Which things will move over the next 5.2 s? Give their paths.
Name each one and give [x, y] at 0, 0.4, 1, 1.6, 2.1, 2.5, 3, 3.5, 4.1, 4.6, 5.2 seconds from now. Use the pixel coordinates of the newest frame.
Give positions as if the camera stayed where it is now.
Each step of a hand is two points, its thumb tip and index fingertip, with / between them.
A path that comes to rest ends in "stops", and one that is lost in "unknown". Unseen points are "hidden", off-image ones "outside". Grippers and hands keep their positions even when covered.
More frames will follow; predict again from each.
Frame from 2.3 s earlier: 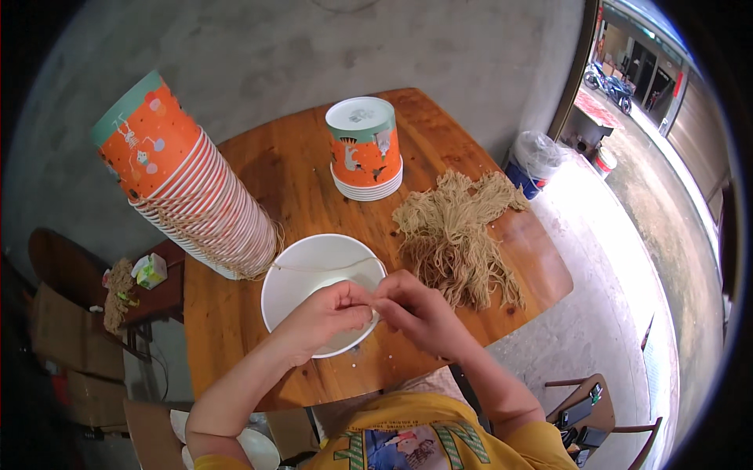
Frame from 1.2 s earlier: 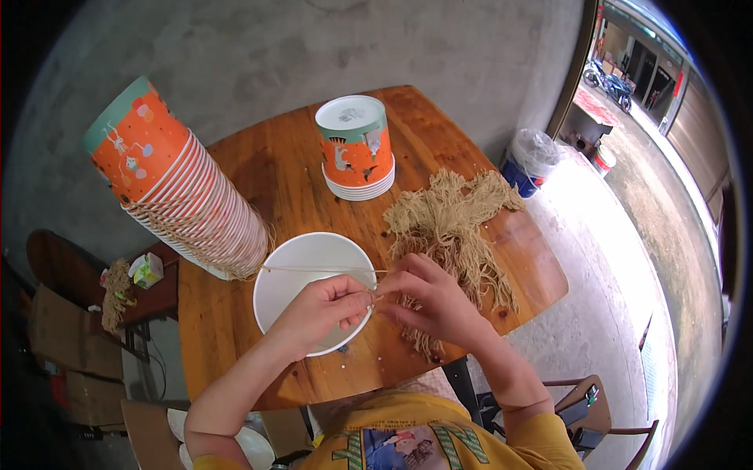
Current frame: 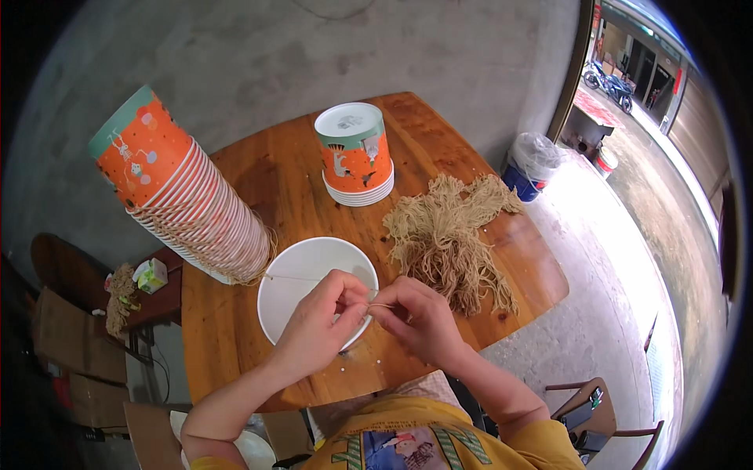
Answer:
orange and green paper bucket: [318, 294] [318, 294] [318, 294] [318, 294] [318, 294] [318, 294] [318, 294] [318, 294] [318, 294] [317, 295] [332, 272]
piece of jute twine: [315, 280] [313, 285] [361, 303] [368, 306] [363, 291] [364, 290] [328, 287] [318, 287] [327, 285] [344, 298] [338, 292]
left hand: [361, 309]/[360, 293] [361, 315]/[364, 307] [356, 313]/[355, 308] [364, 312]/[355, 297] [367, 310]/[359, 284] [366, 308]/[359, 284] [371, 315]/[370, 290] [369, 312]/[367, 307] [368, 309]/[365, 307] [335, 351]/[329, 344] [350, 340]/[359, 338]
right hand: [375, 311]/[377, 305] [376, 315]/[381, 308] [376, 321]/[379, 317] [377, 315]/[383, 309] [386, 316]/[386, 303] [385, 311]/[384, 303] [379, 314]/[385, 306] [388, 322]/[390, 317] [382, 331]/[384, 328] [372, 342]/[376, 332] [368, 367]/[359, 355]

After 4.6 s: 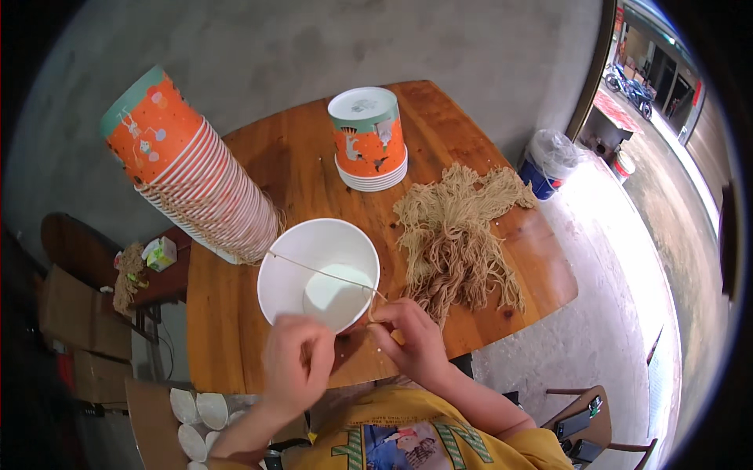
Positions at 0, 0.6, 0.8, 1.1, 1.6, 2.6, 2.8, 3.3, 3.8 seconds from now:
orange and green paper bucket: [320, 277] [337, 255] [336, 256] [337, 253] [365, 247] [123, 116] [105, 84] [126, 98] [142, 121]
piece of jute twine: [347, 282] [341, 275] [342, 276] [340, 271] [374, 268] [192, 80] [158, 42] [145, 126] [165, 150]
left hand: [334, 336]/[327, 328] [351, 326]/[360, 324] [351, 322]/[358, 322] [349, 311]/[353, 314] [334, 306]/[336, 305] [127, 230]/[51, 152] [86, 132]/[54, 99] [105, 113]/[92, 104] [119, 141]/[112, 121]
right hand: [373, 330]/[378, 319] [367, 355]/[358, 341] [372, 358]/[356, 342] [373, 362]/[358, 358] [385, 345]/[357, 329] [219, 38]/[206, 42] [181, 6]/[177, 4] [150, 95]/[152, 58] [174, 135]/[166, 97]

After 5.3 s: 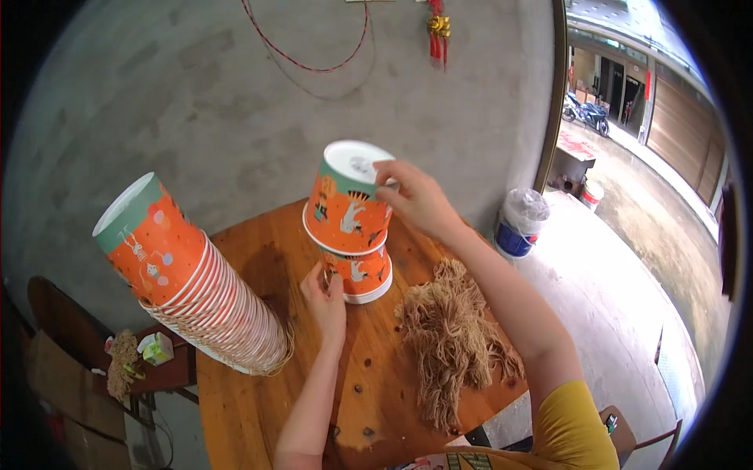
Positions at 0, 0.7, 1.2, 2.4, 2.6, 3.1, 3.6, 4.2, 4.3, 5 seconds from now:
orange and green paper bucket: [351, 200] [336, 371] stops
piece of jute twine: hidden hidden hidden [425, 383] [426, 399] [457, 410] stops
left hand: [334, 278]/[317, 266] [354, 403]/[352, 396] [382, 413]/[381, 398] [413, 414]/[417, 411] [408, 430]/[412, 431] [382, 442]/[379, 436] [381, 441]/[376, 433] [359, 415]/[357, 401] [358, 413]/[358, 397] [358, 404]/[362, 390]
right hand: [379, 196]/[381, 185] [456, 331]/[459, 329] [439, 350]/[441, 346] [441, 347]/[444, 349] [447, 352]/[450, 347] [387, 446]/[389, 433] [391, 437]/[392, 435] [387, 407]/[390, 406] [382, 403]/[385, 401] [373, 399]/[377, 392]

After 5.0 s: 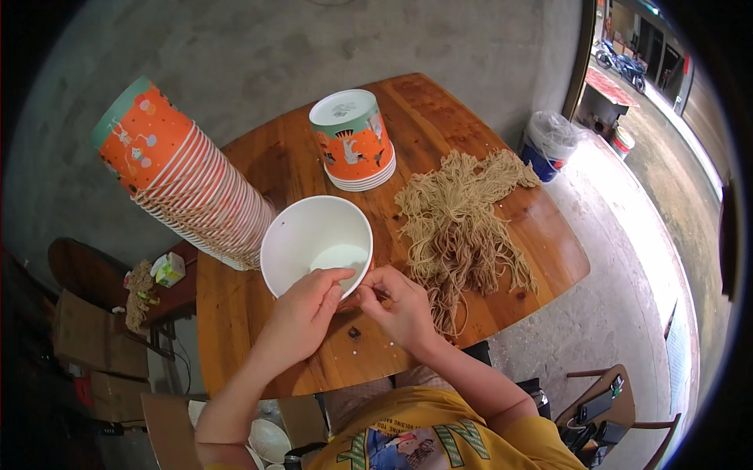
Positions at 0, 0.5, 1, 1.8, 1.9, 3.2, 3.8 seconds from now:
orange and green paper bucket: [318, 251] [315, 251] [316, 249] [322, 252] [321, 252] [327, 249] [330, 239]
piece of jute twine: [459, 320] [367, 284] [355, 254] [375, 274] [374, 274] [381, 269] [372, 266]
left hand: [340, 290]/[348, 276] [347, 267]/[342, 268] [357, 270]/[361, 249] [368, 271]/[372, 273] [368, 271]/[372, 274] [365, 273]/[371, 253] [368, 270]/[384, 232]
right hand: [361, 291]/[367, 283] [374, 278]/[380, 267] [361, 266]/[363, 267] [367, 248]/[373, 249] [368, 249]/[375, 248] [387, 282]/[384, 268] [382, 270]/[387, 264]

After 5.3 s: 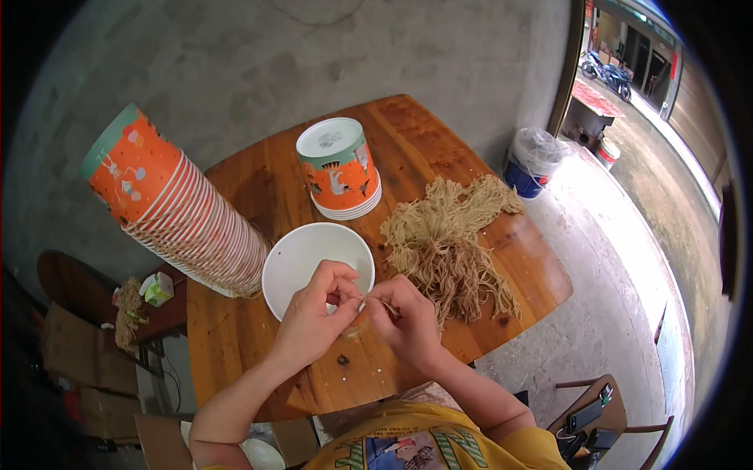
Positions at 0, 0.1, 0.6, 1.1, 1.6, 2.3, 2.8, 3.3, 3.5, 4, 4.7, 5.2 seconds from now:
piece of jute twine: [367, 302] [366, 299] [368, 299] [364, 303] [366, 296] [372, 294] [367, 311] [376, 302] [373, 299] [374, 306] [363, 317] [367, 341]
left hand: [355, 301]/[350, 281] [355, 301]/[350, 275] [355, 300]/[350, 268] [358, 302]/[357, 269] [359, 295]/[356, 267] [366, 292]/[358, 269] [365, 301]/[360, 269] [366, 300]/[358, 269] [366, 301]/[359, 270] [360, 298]/[365, 288] [343, 298]/[344, 288] [359, 326]/[370, 328]
right hand: [368, 306]/[376, 299] [369, 302]/[375, 296] [367, 307]/[375, 296] [366, 306]/[376, 296] [376, 298]/[378, 288] [388, 297]/[384, 291] [376, 299]/[376, 288] [383, 296]/[380, 298] [380, 302]/[381, 295] [386, 308]/[390, 306] [369, 330]/[367, 335] [367, 375]/[364, 367]

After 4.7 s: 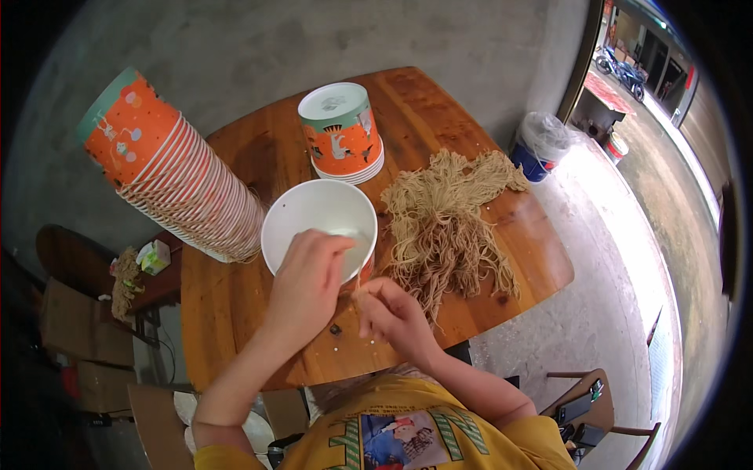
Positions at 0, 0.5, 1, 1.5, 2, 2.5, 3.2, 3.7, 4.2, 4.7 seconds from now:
orange and green paper bucket: [320, 235] [323, 238] [350, 219] [347, 215] [344, 239] [305, 272] stops
piece of jute twine: [359, 284] [361, 310] [344, 313] [335, 326] [379, 266] [366, 250] [368, 262] [367, 264] [363, 259] [366, 255]
left hand: [338, 263]/[341, 252] [354, 294]/[366, 297] [332, 269]/[341, 273] [376, 302]/[378, 288] [310, 263]/[304, 264] [343, 346]/[326, 331] [355, 355]/[351, 339] [342, 358]/[342, 347] [344, 355]/[336, 343] [324, 325]/[324, 310]
right hand: [364, 299]/[362, 304] [360, 346]/[357, 338] [354, 352]/[356, 347] [343, 389]/[345, 376] [469, 278]/[458, 321] [406, 246]/[405, 268] [368, 360]/[364, 347] [363, 353]/[363, 348] [363, 349]/[370, 346] [359, 320]/[369, 314]

